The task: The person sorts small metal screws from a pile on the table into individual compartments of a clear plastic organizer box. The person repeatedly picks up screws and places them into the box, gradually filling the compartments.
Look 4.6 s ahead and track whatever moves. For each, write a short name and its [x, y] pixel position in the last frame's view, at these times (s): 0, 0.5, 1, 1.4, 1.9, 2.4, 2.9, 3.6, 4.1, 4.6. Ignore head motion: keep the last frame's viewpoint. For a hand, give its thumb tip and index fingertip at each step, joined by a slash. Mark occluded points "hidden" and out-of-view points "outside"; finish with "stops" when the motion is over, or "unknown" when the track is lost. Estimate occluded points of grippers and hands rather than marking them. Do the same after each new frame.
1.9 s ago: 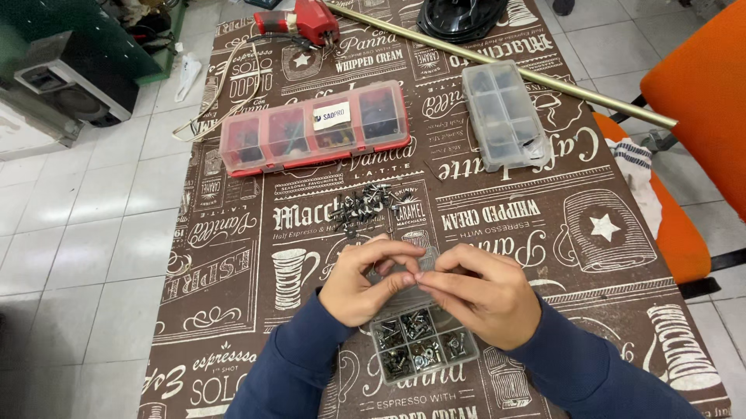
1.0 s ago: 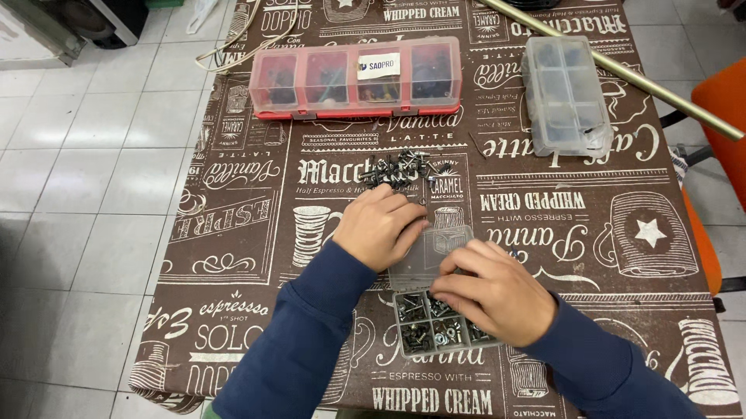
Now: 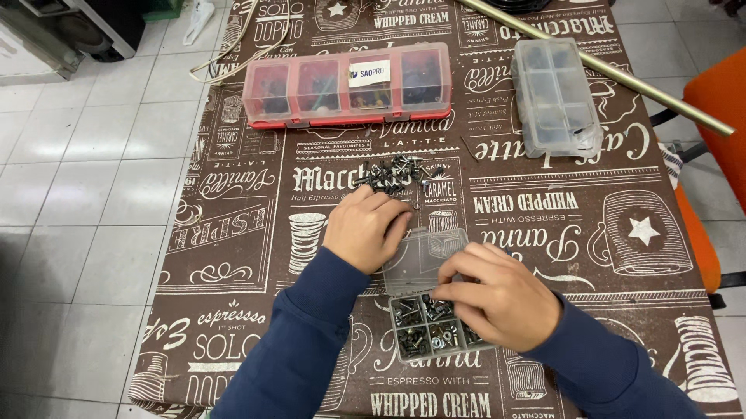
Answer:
dark round-headed screw: hidden hidden hidden hidden [451, 245] [465, 254] hidden hidden hidden hidden
left hand: [407, 212]/[404, 210] [385, 201]/[388, 195] [382, 194]/[384, 181] [397, 195]/[399, 192] [444, 246]/[453, 243] [457, 256]/[467, 251] [414, 207]/[417, 211] [415, 211]/[419, 215] [363, 199]/[366, 191] [389, 195]/[391, 186]
right hand: [450, 294]/[435, 294] [443, 283]/[435, 278] [443, 287]/[433, 285] [447, 278]/[438, 269] [459, 274]/[469, 244] [469, 263]/[470, 245] [418, 339]/[415, 327] [424, 341]/[417, 336] [442, 300]/[428, 299] [442, 294]/[433, 292]

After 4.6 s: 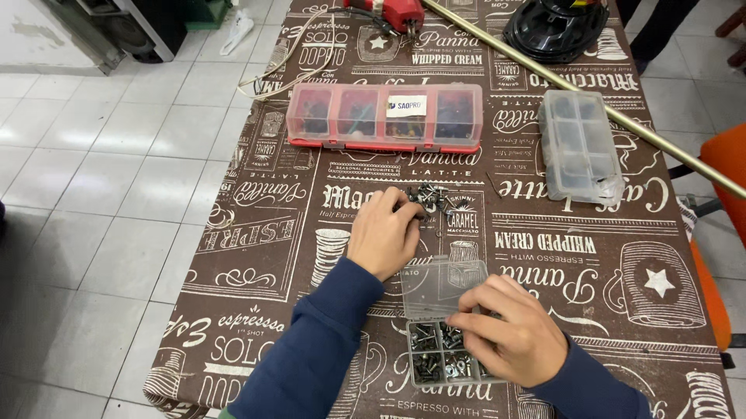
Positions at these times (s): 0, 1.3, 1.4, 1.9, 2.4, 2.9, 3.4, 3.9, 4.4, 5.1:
small black screw: hidden [478, 294] [474, 305] [427, 353] hidden hidden hidden hidden hidden hidden
left hand: [415, 220]/[417, 212] [472, 289]/[485, 274] [462, 281]/[477, 260] [446, 249]/[450, 240] stops
right hand: [461, 322]/[453, 319] [482, 304]/[484, 291] [478, 310]/[477, 297] [430, 363]/[429, 349] [430, 364]/[422, 356] [419, 359]/[427, 362] [429, 364]/[424, 359] [431, 365]/[427, 359] [433, 365]/[425, 357] [438, 366]/[425, 356]

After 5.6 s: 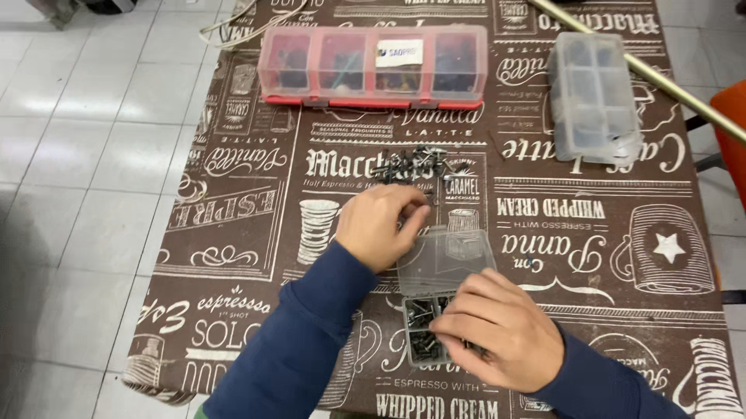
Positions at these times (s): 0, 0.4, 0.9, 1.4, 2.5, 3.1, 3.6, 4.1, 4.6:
left hand: [424, 211]/[422, 207] [426, 203]/[427, 189] [422, 199]/[418, 197] [427, 202]/[430, 200] [438, 214]/[438, 212] stops
right hand: [435, 334]/[435, 327] [450, 309]/[444, 309] [464, 302]/[455, 302] [469, 299]/[459, 296] [431, 333]/[431, 331] [426, 338]/[432, 332] [425, 333]/[436, 332] [426, 342]/[429, 339] [438, 343]/[439, 339]

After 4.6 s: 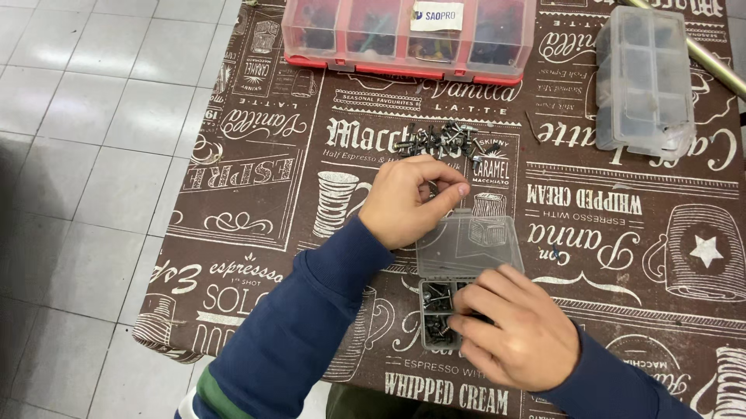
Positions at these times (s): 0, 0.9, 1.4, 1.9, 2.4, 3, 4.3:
left hand: [463, 189]/[465, 189] [465, 190]/[464, 190] [464, 191]/[466, 191] [464, 191]/[465, 190] [465, 190]/[465, 190] [460, 169]/[457, 158] [509, 223]/[514, 224]
right hand: [456, 329]/[457, 325] [452, 334]/[450, 323] [451, 326]/[445, 321] [449, 326]/[435, 320] [456, 328]/[445, 326] [476, 288]/[471, 280] [533, 249]/[540, 216]

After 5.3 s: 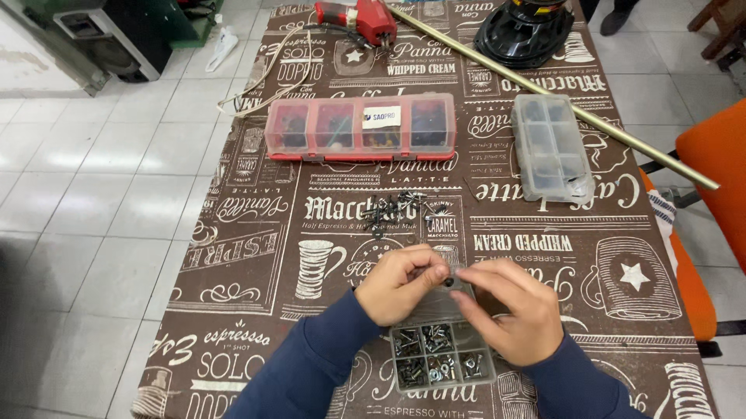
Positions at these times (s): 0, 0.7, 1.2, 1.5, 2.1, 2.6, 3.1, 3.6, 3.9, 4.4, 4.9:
small brass-toned screw: hidden hidden hidden hidden hidden hidden hidden [474, 267] [457, 293] [453, 296] [465, 303]
left hand: [448, 269]/[447, 280] [405, 252]/[404, 261] [408, 255]/[404, 265] [410, 255]/[404, 265] [408, 254]/[405, 264] [409, 256]/[405, 264] [421, 267]/[415, 270] [436, 283]/[438, 272] [447, 297]/[457, 274] [446, 290]/[449, 287] [438, 288]/[441, 276]
right hand: [455, 295]/[457, 273] [404, 378]/[406, 372] [413, 376]/[410, 376] [416, 377]/[407, 376] [419, 377]/[412, 378] [420, 382]/[416, 384] [472, 290]/[461, 283] [479, 270]/[471, 263] [461, 300]/[458, 287] [453, 305]/[452, 291] [472, 306]/[467, 299]

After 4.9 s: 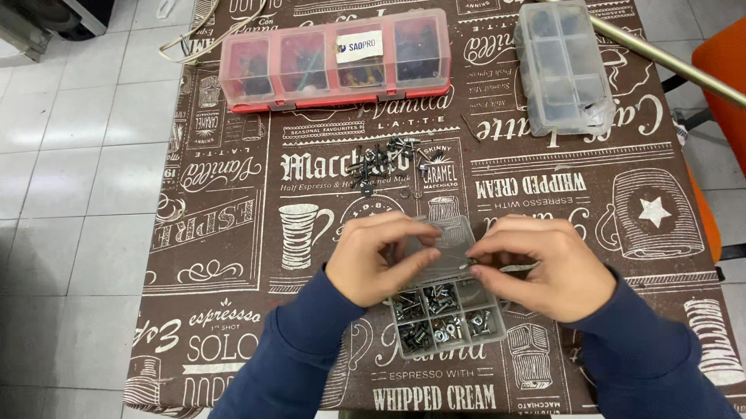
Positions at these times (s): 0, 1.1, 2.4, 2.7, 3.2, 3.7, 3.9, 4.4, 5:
left hand: [436, 250]/[438, 237] [427, 175]/[420, 168] [442, 241]/[444, 234] [443, 237]/[442, 237] [405, 193]/[394, 188] [391, 178]/[396, 170] [422, 196]/[432, 195] [459, 236]/[472, 231] [427, 189]/[431, 188]
right hand: [476, 267]/[470, 259] [465, 282]/[460, 275] [472, 291]/[475, 285] [482, 295]/[480, 292] [479, 273]/[471, 276] [469, 268]/[461, 266] [473, 254]/[464, 241] [472, 257]/[471, 246] [417, 338]/[407, 331]

